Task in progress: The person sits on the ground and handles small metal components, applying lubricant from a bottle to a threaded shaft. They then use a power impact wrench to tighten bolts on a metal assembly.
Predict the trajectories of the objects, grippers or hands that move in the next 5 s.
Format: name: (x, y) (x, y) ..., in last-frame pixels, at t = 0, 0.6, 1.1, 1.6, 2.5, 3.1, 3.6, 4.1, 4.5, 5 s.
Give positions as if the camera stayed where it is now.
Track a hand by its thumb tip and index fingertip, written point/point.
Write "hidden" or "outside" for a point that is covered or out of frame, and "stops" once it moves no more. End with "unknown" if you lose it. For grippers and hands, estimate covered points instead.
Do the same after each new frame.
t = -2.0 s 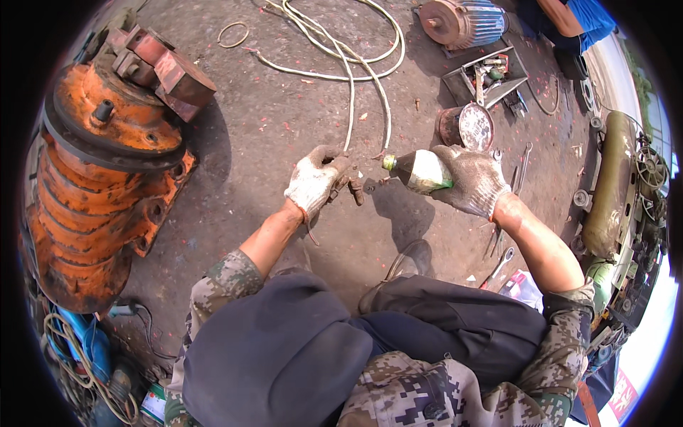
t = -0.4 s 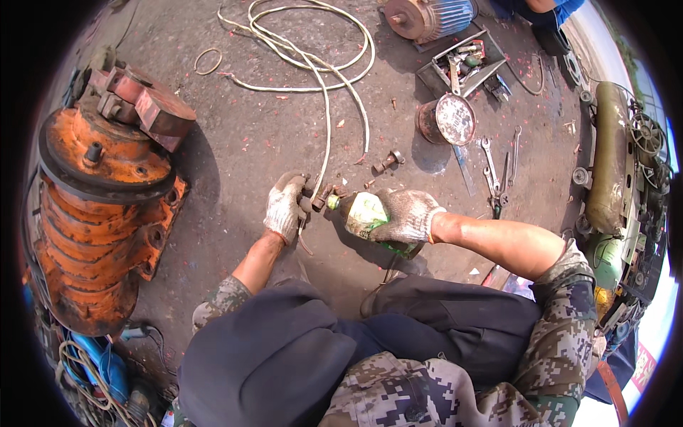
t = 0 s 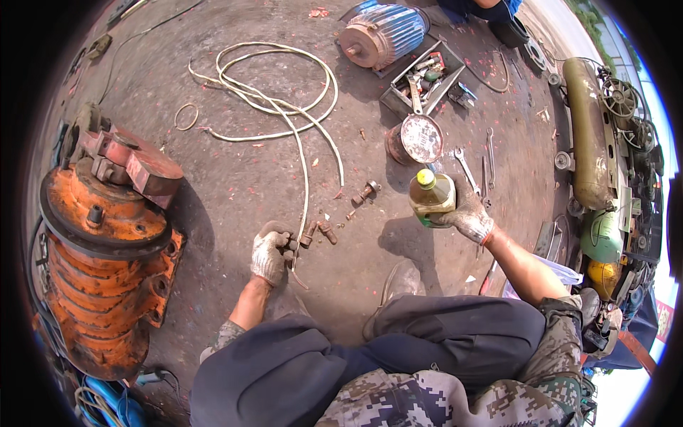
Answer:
green plastic oil bottle: (431, 196) (466, 117) (457, 119) stops
rusty bolt with nut: (288, 248) (294, 249) (327, 236) (338, 241) (359, 251) (354, 264) (301, 219) (288, 222) stops
rusty bolt with nut and washer: (366, 193) (366, 193) (366, 193) (366, 193) (366, 193) (366, 193) (361, 193) (349, 203) (346, 230) (339, 264)
left hand: (281, 237)/(287, 232) (293, 241)/(302, 237) (332, 249)/(333, 232) (341, 249)/(338, 238) (347, 256)/(346, 254) (356, 271)/(361, 256) (303, 229)/(299, 221) (332, 229)/(319, 208) (337, 242)/(343, 241) (339, 275)/(342, 276)
right hand: (432, 218)/(439, 178) (453, 127)/(464, 119) (395, 213)/(394, 204) (355, 244)/(351, 233) (364, 265)/(361, 245) (360, 283)/(355, 260) (380, 198)/(372, 177) (359, 218)/(361, 201) (347, 245)/(337, 222) (349, 274)/(335, 257)

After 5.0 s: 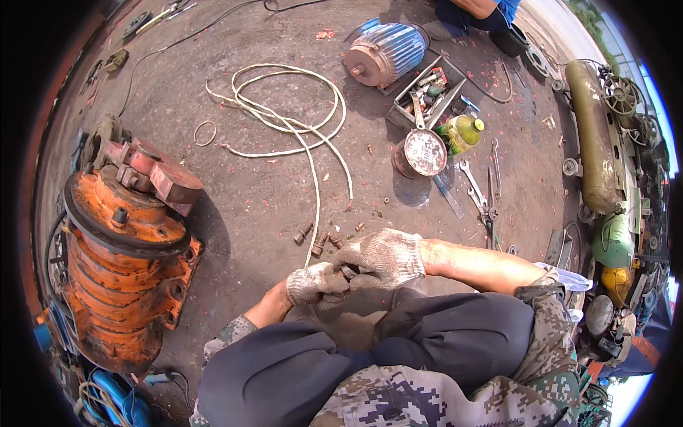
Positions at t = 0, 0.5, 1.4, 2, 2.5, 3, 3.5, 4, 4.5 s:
left hand: (347, 284)/(351, 285) (348, 289)/(345, 294) (354, 292)/(349, 299) (356, 282)/(352, 289) (360, 288)/(354, 292) (363, 290)/(356, 297) (361, 286)/(359, 290) (359, 290)/(355, 287) (314, 248)/(316, 234)
right hand: (356, 280)/(343, 265) (358, 270)/(354, 259) (356, 271)/(354, 263) (358, 264)/(355, 253) (367, 271)/(364, 260) (367, 271)/(368, 263) (363, 266)/(364, 257) (371, 280)/(372, 272) (374, 246)/(372, 234)

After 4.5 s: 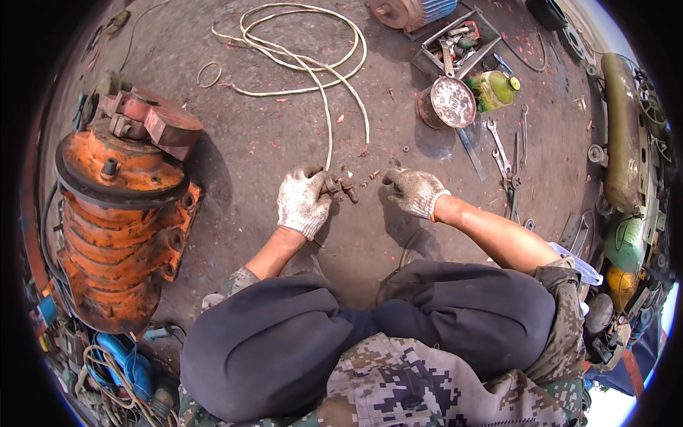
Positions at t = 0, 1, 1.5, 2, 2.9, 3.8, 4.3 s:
rusty bolt with nut and washer: hidden hidden (321, 184) (328, 184) (239, 214) (197, 383) (43, 196)
left hand: (325, 193)/(327, 178) (346, 199)/(338, 189) (333, 199)/(336, 185) (339, 197)/(349, 184) (254, 221)/(246, 216) (201, 368)/(198, 366) (56, 144)/(61, 161)
right hand: (390, 197)/(389, 183) (356, 200)/(358, 182) (352, 202)/(366, 185) (346, 207)/(345, 185) (422, 197)/(424, 191) (581, 233)/(566, 227) unknown

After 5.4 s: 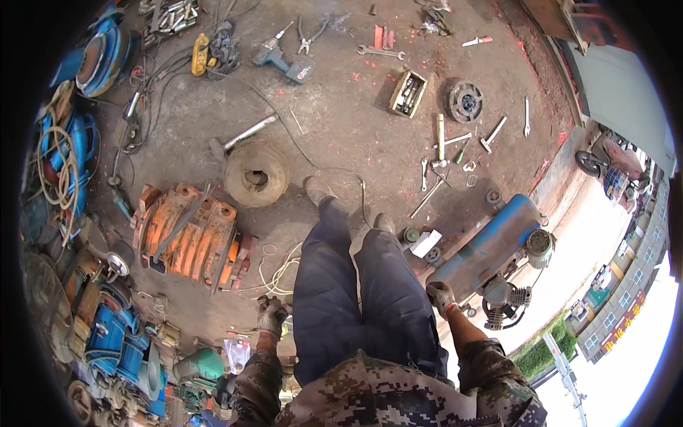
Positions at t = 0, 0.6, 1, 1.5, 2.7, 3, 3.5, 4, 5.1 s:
rusty bolt with nut and washer: (271, 306) (325, 235) (382, 178) (351, 211) (290, 394) (273, 413) (236, 413) (245, 424) (224, 425)
blue cordless impact wrench: (282, 61) (282, 61) (278, 65) (287, 86) (279, 408) (253, 419) (216, 405) (217, 419) outside
short chrome socket bit: (284, 30) (284, 30) (277, 35) (265, 44) (279, 374) (260, 389) (216, 381) (225, 404) (237, 411)
left hand: (277, 302)/(270, 298) (322, 228)/(313, 229) (377, 171)/(378, 168) (351, 203)/(349, 200) (287, 384)/(288, 383) (272, 403)/(274, 404) (232, 401)/(231, 400) (242, 415)/(242, 414) (225, 422)/(229, 422)
right hand: (427, 285)/(427, 283) (348, 75)/(355, 67) (287, 61)/(292, 63) (310, 76)/(291, 58) (269, 372)/(268, 371) (247, 387)/(245, 385) (213, 383)/(210, 378) (207, 403)/(212, 401) (225, 408)/(229, 408)

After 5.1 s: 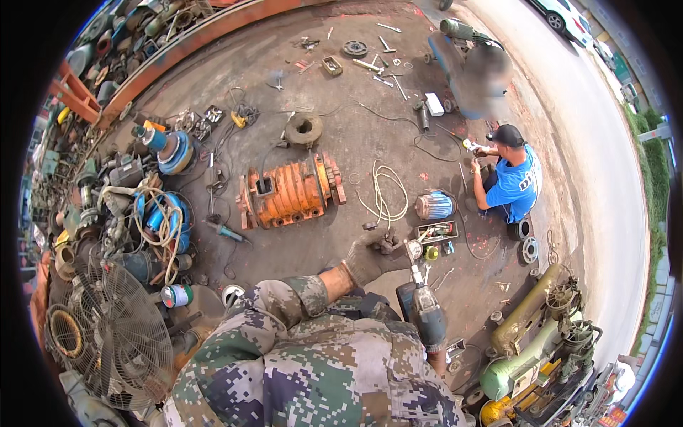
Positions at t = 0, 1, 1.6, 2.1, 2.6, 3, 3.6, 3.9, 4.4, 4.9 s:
rusty bolt with nut and washer: (384, 241) (347, 84) (280, 22) (267, 23) (287, 18) (304, 59) (314, 65) stops
blue cordless impact wrench: (426, 311) (403, 121) (353, 30) (350, 40) (332, 39) (312, 83) (316, 98) (313, 97) (314, 91) (316, 88)
short chrome socket bit: (415, 270) (370, 95) (293, 15) (274, 16) (291, 32) (305, 45) (317, 58) stops
left hand: (381, 232)/(391, 235) (343, 85)/(346, 87) (271, 31)/(276, 29) (263, 29)/(262, 31) (292, 23)/(290, 27) (301, 68)/(301, 68) (323, 73)/(327, 74) stops
right hand: (408, 310)/(411, 298) (401, 121)/(395, 114) (351, 29)/(344, 30) (344, 44)/(342, 44) (324, 41)/(331, 40) (304, 79)/(308, 84) (311, 93)/(310, 96) (308, 92)/(308, 95) (305, 89)/(309, 89) (308, 84)/(316, 90)

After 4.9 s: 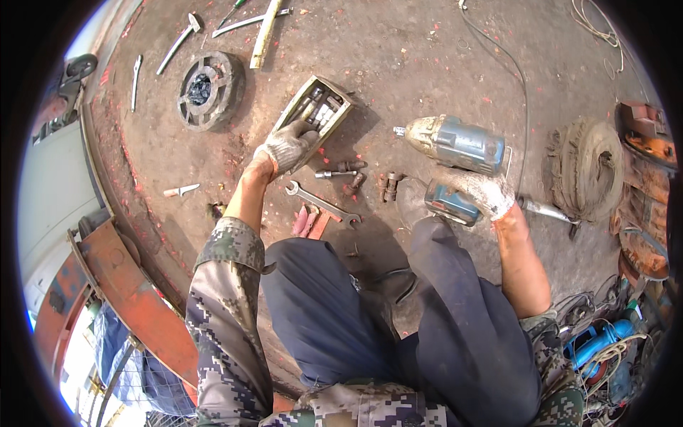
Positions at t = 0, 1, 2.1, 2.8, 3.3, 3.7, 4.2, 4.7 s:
rusty bolt with nut and washer: (354, 184) hidden (359, 175) (320, 171) (320, 172) (322, 177) (314, 175) (312, 175)
blue cordless impact wrench: (459, 149) (450, 171) (491, 169) (469, 188) (468, 164) (466, 180) (451, 162) (442, 164)
long chrome hex socket bit: hidden (367, 173) (402, 139) (374, 173) (380, 164) (378, 174) (367, 166) (360, 168)
left hand: (314, 136)/(312, 131) (364, 189)/(366, 161) (353, 161)/(358, 151) (285, 149)/(317, 159) (285, 161)/(308, 165) (292, 158)/(304, 167) (283, 159)/(301, 170) (281, 160)/(297, 170)
right hand: (465, 184)/(445, 148) (482, 160)/(441, 155) (486, 188)/(471, 151) (475, 200)/(456, 165) (448, 205)/(441, 176) (480, 167)/(457, 159) (431, 200)/(424, 174) (423, 204)/(415, 180)

